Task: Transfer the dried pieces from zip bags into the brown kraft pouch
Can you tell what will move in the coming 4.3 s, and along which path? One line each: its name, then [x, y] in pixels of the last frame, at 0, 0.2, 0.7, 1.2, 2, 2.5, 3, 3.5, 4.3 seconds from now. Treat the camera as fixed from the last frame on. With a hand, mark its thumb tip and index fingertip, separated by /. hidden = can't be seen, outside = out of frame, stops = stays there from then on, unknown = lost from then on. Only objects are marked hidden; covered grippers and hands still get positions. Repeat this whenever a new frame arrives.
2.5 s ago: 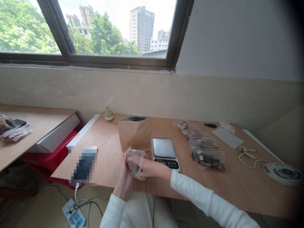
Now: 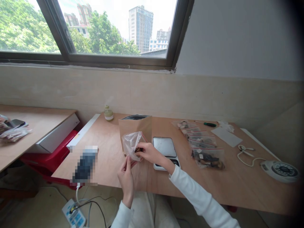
clear zip bag: [133, 146] [132, 146] [131, 147] [129, 145] [126, 144] [126, 143] [126, 144] [123, 146] [124, 146]
handful of dried pieces: [139, 150] [139, 151] [140, 149] [134, 110] hidden hidden hidden hidden hidden
small dark dried piece: hidden hidden hidden [136, 152] [134, 151] [134, 150] [136, 130] [138, 110] hidden
left hand: [131, 158]/[131, 155] [131, 159]/[132, 156] [127, 159]/[129, 156] [130, 160]/[129, 158] [129, 160]/[126, 157] [129, 160]/[124, 156] [128, 159]/[124, 154] [124, 161]/[119, 156] [125, 161]/[120, 156]
right hand: [137, 153]/[132, 153] [135, 156]/[131, 155] [135, 155]/[133, 152] [132, 111]/[129, 110] [133, 120]/[128, 119] [138, 136]/[133, 140] [134, 155]/[133, 155] [135, 112]/[136, 112] [135, 121]/[135, 120]

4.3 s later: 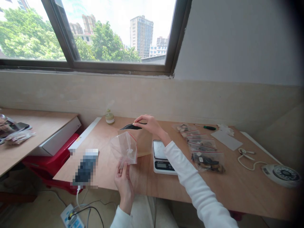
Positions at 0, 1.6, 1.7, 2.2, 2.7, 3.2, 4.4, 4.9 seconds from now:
clear zip bag: [124, 149] [141, 167] [140, 170] [144, 165] [147, 160] [145, 166] stops
clear zip bag: [209, 161] [209, 161] [209, 161] [209, 161] [190, 161] [153, 159] [150, 161] [140, 159]
handful of dried pieces: hidden hidden hidden hidden hidden hidden [150, 167] [140, 166]
left hand: [125, 163]/[121, 158] [137, 168]/[136, 168] [137, 170]/[132, 166] [147, 168]/[143, 155] [153, 161]/[152, 154] [158, 161]/[161, 162] [134, 163]/[143, 156] [133, 162]/[139, 157]
right hand: [135, 124]/[135, 123] [176, 157]/[172, 153] [194, 151]/[190, 148] [209, 154]/[206, 152] unknown

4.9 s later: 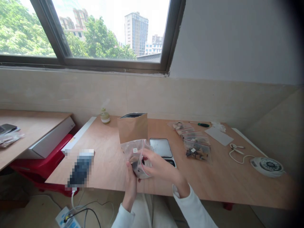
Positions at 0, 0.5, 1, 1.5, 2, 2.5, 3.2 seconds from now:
clear zip bag: [137, 158] [134, 155] [132, 152] [129, 153] [130, 154] [131, 153] [133, 154]
handful of dried pieces: [136, 165] [139, 151] [139, 107] [132, 114] hidden hidden hidden
right hand: [141, 166]/[134, 160] [139, 154]/[133, 150] [138, 106]/[138, 103] [135, 116]/[128, 114] [134, 117]/[133, 113] [136, 118]/[132, 120] [136, 169]/[129, 163]

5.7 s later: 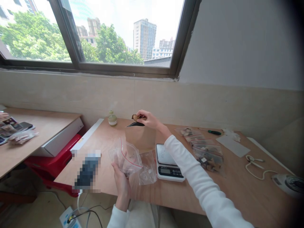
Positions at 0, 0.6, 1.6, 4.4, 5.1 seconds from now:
clear zip bag: hidden [130, 158] [139, 160] [152, 167] [152, 172]
clear zip bag: [210, 161] [210, 161] [210, 161] [213, 160] [203, 168]
right hand: [137, 120]/[137, 119] [137, 124]/[139, 128] [136, 178]/[134, 177] [211, 153]/[210, 154] [190, 156]/[189, 160]

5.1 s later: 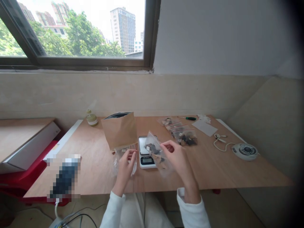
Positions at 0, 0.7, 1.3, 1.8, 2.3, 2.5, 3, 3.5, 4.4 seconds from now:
clear zip bag: [158, 154] [134, 159] [131, 157] [130, 158] [131, 156] [132, 153] [134, 154] [127, 155] [123, 154]
handful of dried pieces: hidden hidden hidden hidden hidden hidden [134, 157] [127, 151] [126, 150]
left hand: [135, 154]/[137, 154] [134, 153]/[138, 156] [135, 154]/[134, 163] [132, 154]/[132, 166] [136, 153]/[138, 162] [134, 155]/[133, 166] [125, 154]/[135, 147] unknown
right hand: [161, 145]/[161, 148] [135, 156]/[133, 158] [135, 153]/[135, 157] [134, 154]/[136, 160] [137, 152]/[138, 156] [143, 149]/[144, 152] [151, 143]/[152, 145] [127, 154]/[124, 148] [123, 156]/[118, 148]

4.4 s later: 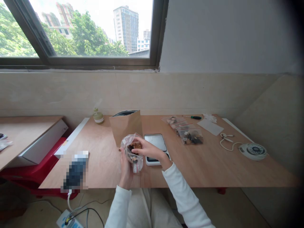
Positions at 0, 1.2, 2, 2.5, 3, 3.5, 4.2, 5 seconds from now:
clear zip bag: [132, 149] [129, 150] [127, 149] [125, 149] stops
handful of dried pieces: [135, 146] [132, 147] [133, 134] [123, 110] [125, 111] [123, 115] [125, 117] hidden
left hand: [123, 148]/[130, 143] [120, 150]/[127, 145] [119, 151]/[127, 145] [116, 152]/[126, 145] [114, 153]/[121, 145] [114, 153]/[121, 146] [114, 153]/[121, 146] [115, 151]/[122, 143]
right hand: [131, 152]/[127, 143] [128, 152]/[129, 147] [130, 135]/[130, 131] [123, 108]/[121, 104] [124, 112]/[123, 108] [124, 116]/[121, 114] [124, 117]/[118, 111] [131, 129]/[125, 134]

